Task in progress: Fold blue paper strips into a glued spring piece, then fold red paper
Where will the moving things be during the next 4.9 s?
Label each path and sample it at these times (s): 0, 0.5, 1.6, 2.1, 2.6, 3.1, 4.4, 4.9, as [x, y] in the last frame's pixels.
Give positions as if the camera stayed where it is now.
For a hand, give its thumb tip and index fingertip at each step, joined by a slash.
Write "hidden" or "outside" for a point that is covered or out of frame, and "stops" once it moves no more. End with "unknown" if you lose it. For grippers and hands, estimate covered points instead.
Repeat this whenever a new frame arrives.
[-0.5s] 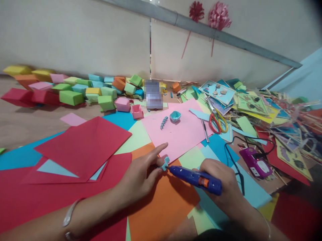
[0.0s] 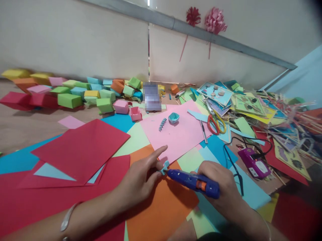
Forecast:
blue hot glue gun: [195, 183] [196, 181] [298, 143] [238, 127] [228, 127] hidden [226, 131] [226, 131]
short light blue paper strip: [165, 167] [164, 167] [164, 160] [163, 161] [164, 161] [165, 160] [154, 144] [153, 145]
light blue paper box: [174, 118] [174, 118] [174, 118] [174, 118] [174, 118] [174, 118] [159, 145] [158, 146]
left hand: [160, 171]/[168, 148] [159, 169]/[165, 145] [164, 164]/[163, 164] [164, 165]/[163, 172] [163, 165]/[160, 174] [163, 165]/[161, 171] [151, 149]/[155, 151] [150, 151]/[157, 152]
right hand: [198, 170]/[203, 183] [196, 169]/[203, 183] [298, 166]/[311, 158] [233, 136]/[242, 129] [233, 129]/[231, 125] [214, 121]/[216, 116] [165, 152]/[153, 150] [164, 153]/[152, 149]

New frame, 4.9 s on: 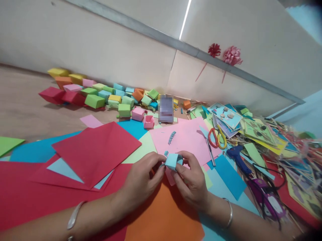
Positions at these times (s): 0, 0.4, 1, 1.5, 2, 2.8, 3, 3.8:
light blue paper box: [173, 161] [175, 160] [175, 160] [175, 157] [173, 162] [173, 166] [172, 168] [168, 172]
left hand: [162, 164]/[167, 165] [166, 166]/[170, 164] [162, 169]/[170, 167] [164, 167]/[169, 160] [167, 161]/[168, 176] [169, 171]/[170, 156] [169, 171]/[172, 161] [163, 178]/[167, 179]
right hand: [175, 169]/[165, 162] [173, 168]/[166, 163] [173, 169]/[166, 163] [176, 166]/[168, 162] [173, 170]/[166, 164] [177, 170]/[178, 149] [176, 172]/[175, 153] [173, 172]/[175, 177]

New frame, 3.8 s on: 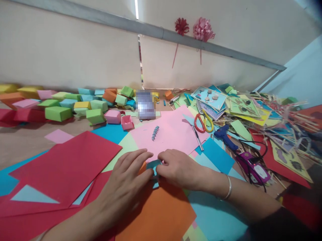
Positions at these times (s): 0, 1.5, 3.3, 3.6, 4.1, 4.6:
blue hot glue gun: [223, 135] hidden [221, 134] [224, 129] [240, 136] [214, 154]
light blue paper box: [154, 168] [147, 156] [150, 158] stops
blue folded paper spring: [155, 133] [155, 133] [155, 133] [155, 132] [165, 125] [173, 133]
left hand: [148, 176]/[152, 176] [142, 159]/[141, 161] [136, 116]/[127, 120] [158, 132]/[154, 131] [167, 123]/[165, 126] [174, 129]/[171, 133]
right hand: [158, 167]/[163, 172] [205, 129]/[203, 131] [222, 140]/[223, 133] [227, 133]/[227, 129] [221, 140]/[224, 138] [199, 153]/[211, 163]

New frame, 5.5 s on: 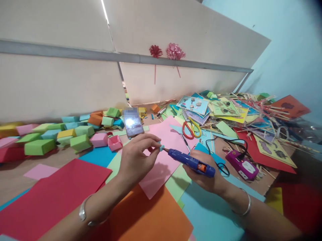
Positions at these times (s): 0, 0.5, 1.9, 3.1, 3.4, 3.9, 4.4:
blue hot glue gun: [192, 162] [206, 133] [207, 142] stops
light blue paper box: [130, 177] [130, 177] [129, 178] [101, 164] [95, 169] [95, 168] [111, 162]
blue folded paper spring: [160, 148] [132, 131] [136, 161] [129, 159] [132, 159] [128, 159] [134, 157]
left hand: [157, 145]/[160, 150] [139, 127]/[134, 129] [128, 171]/[127, 178] [115, 158]/[120, 151] [115, 157]/[120, 154] [119, 148]/[119, 155] [122, 154]/[121, 155]
right hand: [186, 164]/[195, 172] [203, 143]/[211, 139] [130, 163]/[133, 170] [123, 155]/[122, 160] [124, 156]/[123, 163] [124, 159]/[119, 163] [130, 153]/[131, 159]

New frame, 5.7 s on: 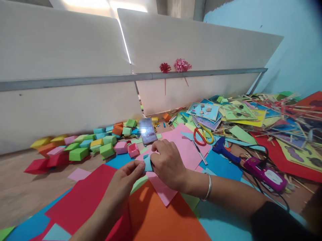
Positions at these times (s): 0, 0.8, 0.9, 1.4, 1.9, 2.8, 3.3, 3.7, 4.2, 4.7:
blue hot glue gun: [221, 148] [221, 148] [221, 148] [221, 148] [221, 148] [221, 148] [221, 148] [219, 146] [236, 131] [173, 186]
light blue paper box: [148, 163] [150, 167] [150, 167] [150, 169] [150, 170] [147, 164] [150, 165] [149, 164] stops
left hand: [149, 161]/[146, 170] [145, 160]/[150, 165] [145, 161]/[149, 166] [141, 160]/[153, 168] [141, 160]/[151, 169] [146, 158]/[144, 167] [147, 165]/[148, 163] [149, 160]/[148, 161] [147, 160]/[150, 160] [147, 162]/[150, 164]
right hand: [152, 154]/[153, 160] [151, 151]/[145, 142] [151, 152]/[144, 142] [152, 154]/[143, 144] [154, 157]/[144, 143] [154, 162]/[151, 159] [151, 167]/[151, 164] [220, 151]/[222, 149] [236, 139]/[236, 134] [184, 171]/[184, 180]

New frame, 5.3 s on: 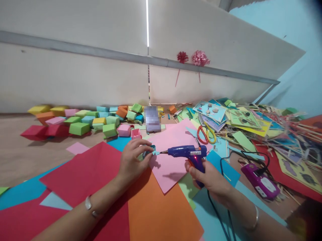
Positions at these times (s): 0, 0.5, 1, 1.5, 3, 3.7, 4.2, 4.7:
blue hot glue gun: [187, 153] [184, 157] [182, 160] [230, 137] [229, 152] stops
light blue paper box: [150, 151] [151, 152] [151, 151] [149, 151] [164, 141] [162, 140] hidden hidden
blue folded paper spring: [156, 153] [156, 154] [156, 154] [155, 153] [155, 133] [152, 138] hidden hidden
open pink paper box: [136, 135] [136, 135] [136, 135] [136, 135] [139, 141] [143, 138] [148, 140] [147, 138]
left hand: [151, 150]/[153, 153] [152, 150]/[152, 155] [152, 151]/[152, 155] [152, 150]/[152, 153] [140, 141]/[138, 144] [148, 146]/[136, 125] [148, 144]/[144, 138] [147, 142]/[142, 136]
right hand: [185, 168]/[186, 169] [181, 168]/[179, 160] [180, 168]/[177, 158] [226, 144]/[231, 145] [155, 136]/[157, 135] [153, 139]/[152, 141] [151, 139]/[148, 142] [151, 140]/[149, 138]

